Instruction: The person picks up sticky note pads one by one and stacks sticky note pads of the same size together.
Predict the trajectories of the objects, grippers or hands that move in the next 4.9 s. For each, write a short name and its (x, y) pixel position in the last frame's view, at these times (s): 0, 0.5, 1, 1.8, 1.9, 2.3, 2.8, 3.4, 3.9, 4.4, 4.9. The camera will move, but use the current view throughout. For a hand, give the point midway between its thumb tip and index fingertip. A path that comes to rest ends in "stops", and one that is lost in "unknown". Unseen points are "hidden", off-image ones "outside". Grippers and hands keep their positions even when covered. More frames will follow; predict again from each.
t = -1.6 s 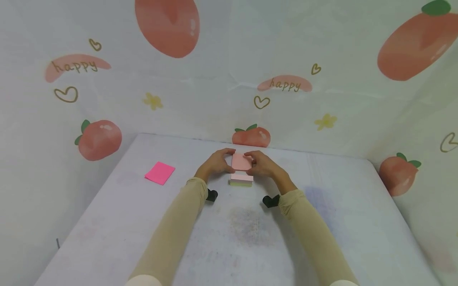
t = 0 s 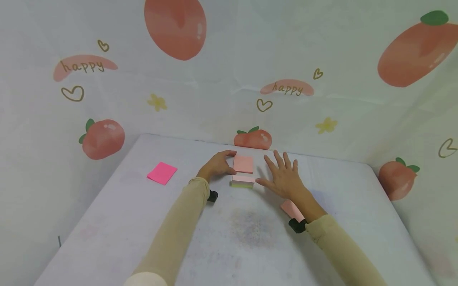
light pink sticky note pad: (293, 211) (293, 211) (293, 211) (293, 211) (293, 211) (291, 208) (289, 208) (288, 208) (292, 198) stops

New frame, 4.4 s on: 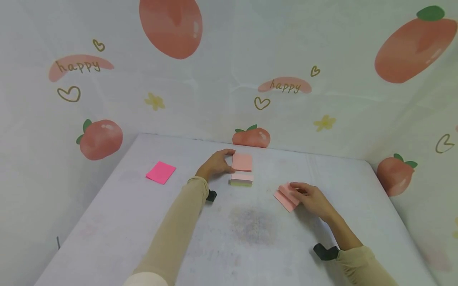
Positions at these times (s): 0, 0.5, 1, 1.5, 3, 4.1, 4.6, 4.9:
light pink sticky note pad: (288, 196) (287, 196) (285, 198) (284, 196) (277, 175) (259, 163) (255, 161) (252, 159)
right hand: (290, 189) (288, 192) (281, 202) (283, 197) (276, 176) (258, 164) (254, 160) (249, 160)

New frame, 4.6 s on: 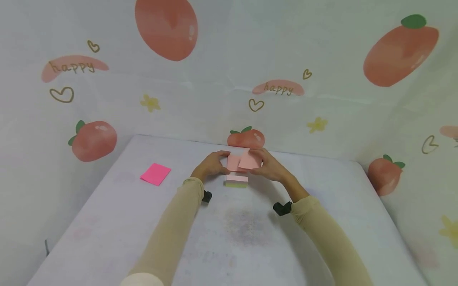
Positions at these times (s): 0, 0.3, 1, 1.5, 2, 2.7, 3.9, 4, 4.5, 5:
light pink sticky note pad: (250, 161) (246, 160) (238, 160) stops
right hand: (248, 161) (244, 160) (235, 162) (234, 164) (240, 162) stops

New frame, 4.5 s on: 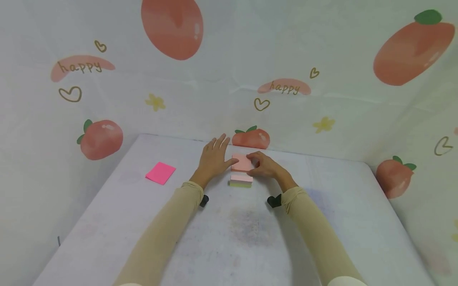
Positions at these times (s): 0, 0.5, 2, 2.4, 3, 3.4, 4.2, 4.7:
left hand: (231, 149) (228, 151) (175, 153) (167, 156) (163, 164) (162, 166) (162, 170) (161, 171)

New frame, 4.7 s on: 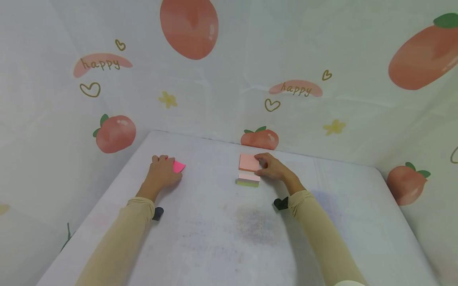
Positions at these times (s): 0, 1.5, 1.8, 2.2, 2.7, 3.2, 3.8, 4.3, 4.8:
hot pink sticky note pad: (175, 166) (206, 154) (211, 154) (220, 154) (229, 153) (236, 152) (242, 151) (246, 152) (250, 154)
left hand: (171, 167) (204, 153) (210, 154) (219, 155) (229, 152) (236, 152) (242, 152) (246, 151) (248, 153)
right hand: (253, 165) (254, 165) (254, 165) (253, 165) (254, 165) (254, 165) (254, 154) (250, 152) (254, 151)

